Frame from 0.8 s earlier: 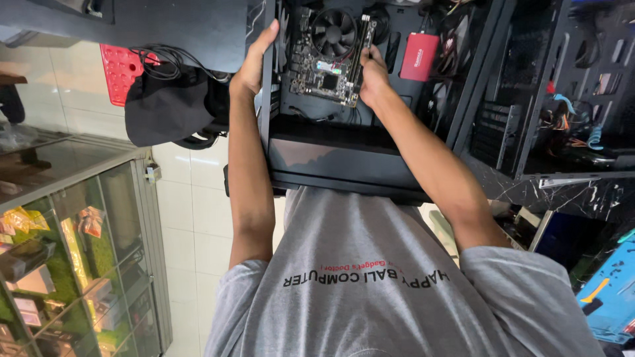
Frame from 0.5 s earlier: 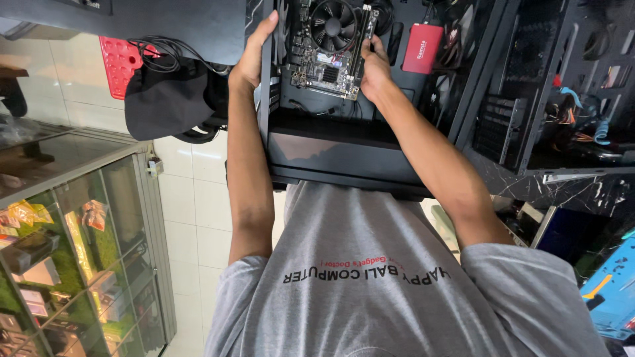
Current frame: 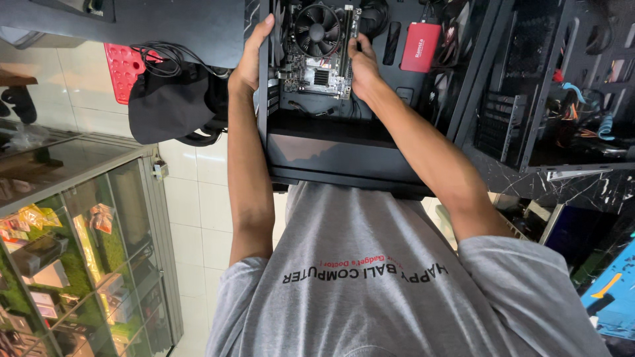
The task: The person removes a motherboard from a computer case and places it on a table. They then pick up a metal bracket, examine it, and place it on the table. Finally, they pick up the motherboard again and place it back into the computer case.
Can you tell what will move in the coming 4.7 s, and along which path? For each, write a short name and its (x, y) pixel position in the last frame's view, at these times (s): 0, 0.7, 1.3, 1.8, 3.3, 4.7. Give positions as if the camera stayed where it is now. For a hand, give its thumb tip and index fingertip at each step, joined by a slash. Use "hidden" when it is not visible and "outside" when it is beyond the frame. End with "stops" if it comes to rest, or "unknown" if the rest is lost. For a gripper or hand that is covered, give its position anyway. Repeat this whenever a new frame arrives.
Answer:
left hand: (273, 22)/(287, 24) (274, 21)/(287, 23) (275, 22)/(272, 20) (275, 25)/(267, 17) (280, 27)/(274, 9) (267, 23)/(281, 33)
right hand: (347, 39)/(345, 29) (347, 38)/(352, 24) (349, 52)/(356, 34) (334, 18)/(326, 10) (330, 9)/(317, 12) (342, 57)/(345, 42)

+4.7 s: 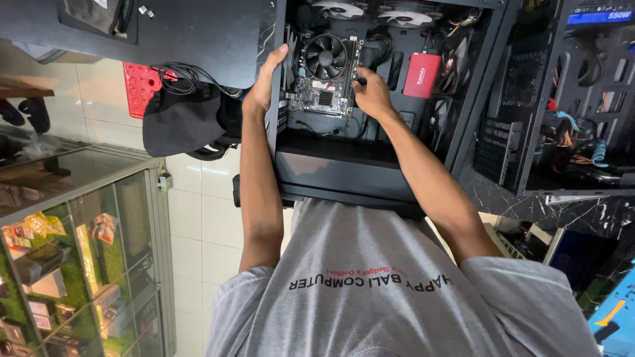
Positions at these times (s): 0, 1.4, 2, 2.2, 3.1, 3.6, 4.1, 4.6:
left hand: (285, 52)/(296, 60) (294, 51)/(251, 39) (346, 127)/(375, 99) (355, 112)/(374, 99) (357, 107)/(376, 97) (326, 84)/(330, 58) (275, 63)/(281, 57) (277, 62)/(279, 57)
right hand: (351, 82)/(353, 68) (339, 134)/(364, 127) (344, 124)/(355, 112) (344, 125)/(355, 114) (353, 126)/(361, 127) (359, 112)/(361, 89) (355, 76)/(363, 62) (354, 87)/(359, 74)

